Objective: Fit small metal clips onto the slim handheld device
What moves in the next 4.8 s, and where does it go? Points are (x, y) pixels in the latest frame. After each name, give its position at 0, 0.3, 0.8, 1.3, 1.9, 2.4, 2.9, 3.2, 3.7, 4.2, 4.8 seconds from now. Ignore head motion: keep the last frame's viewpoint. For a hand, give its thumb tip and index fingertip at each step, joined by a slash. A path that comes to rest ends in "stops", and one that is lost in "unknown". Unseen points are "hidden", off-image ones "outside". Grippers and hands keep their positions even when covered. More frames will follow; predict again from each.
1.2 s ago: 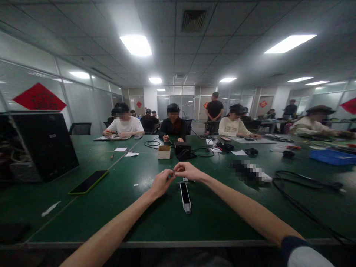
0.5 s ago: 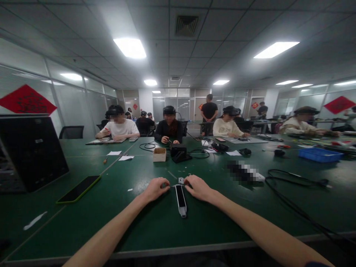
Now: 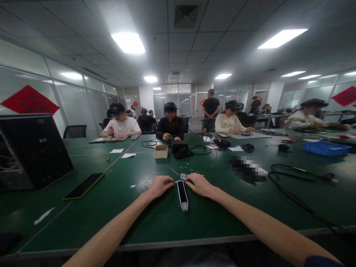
right hand: (186, 183)/(186, 184) (186, 183)/(185, 185) (198, 161)/(197, 161) (197, 163)/(195, 163) (200, 164)/(199, 164) unknown

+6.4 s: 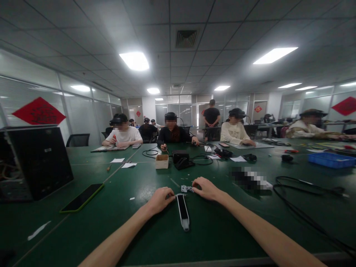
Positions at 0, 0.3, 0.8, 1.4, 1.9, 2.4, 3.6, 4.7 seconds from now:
small metal clip plate: (190, 188) (190, 187) (188, 194) stops
small metal clip plate: (184, 188) (184, 188) (184, 188) (184, 188) (184, 188) (182, 185) (171, 197) (174, 196)
right hand: (193, 188)/(194, 188) (192, 189)/(192, 189) (188, 196)/(186, 195) (188, 196)/(185, 194) (187, 185)/(187, 182) (184, 182)/(183, 182) (187, 195)/(187, 195) (231, 167)/(237, 163)

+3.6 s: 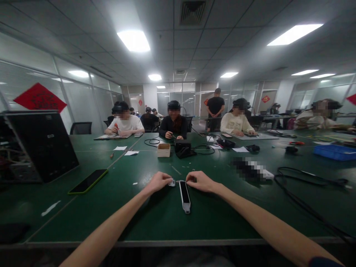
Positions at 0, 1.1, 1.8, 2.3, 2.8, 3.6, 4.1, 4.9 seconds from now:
right hand: (187, 182)/(187, 182) (232, 157)/(238, 153) (249, 166)/(253, 165) (251, 164)/(253, 165) unknown

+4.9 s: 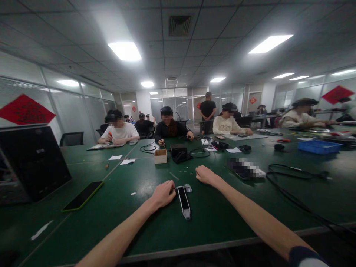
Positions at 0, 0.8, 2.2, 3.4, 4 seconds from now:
right hand: (198, 175)/(198, 176) (190, 184)/(191, 184) (186, 186)/(185, 185) (192, 174)/(192, 175) (178, 184)/(177, 185)

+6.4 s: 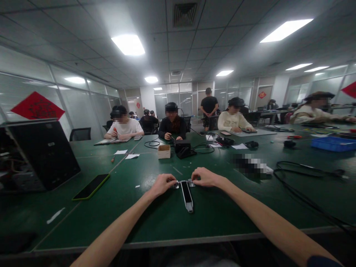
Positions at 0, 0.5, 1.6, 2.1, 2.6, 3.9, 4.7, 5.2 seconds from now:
right hand: (194, 182)/(194, 182) (191, 182)/(190, 183) (190, 183)/(191, 183) (190, 183)/(190, 183) (203, 171)/(203, 171) (191, 182)/(191, 181) stops

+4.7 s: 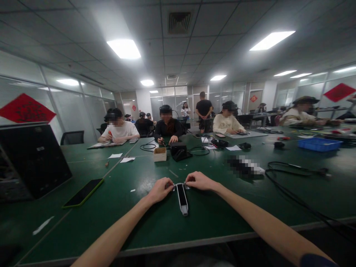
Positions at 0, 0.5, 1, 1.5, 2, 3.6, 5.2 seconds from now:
right hand: (186, 184)/(186, 185) (187, 183)/(185, 185) (187, 187)/(186, 185) (187, 186)/(186, 185) (186, 183)/(186, 184) (236, 167)/(239, 164) unknown

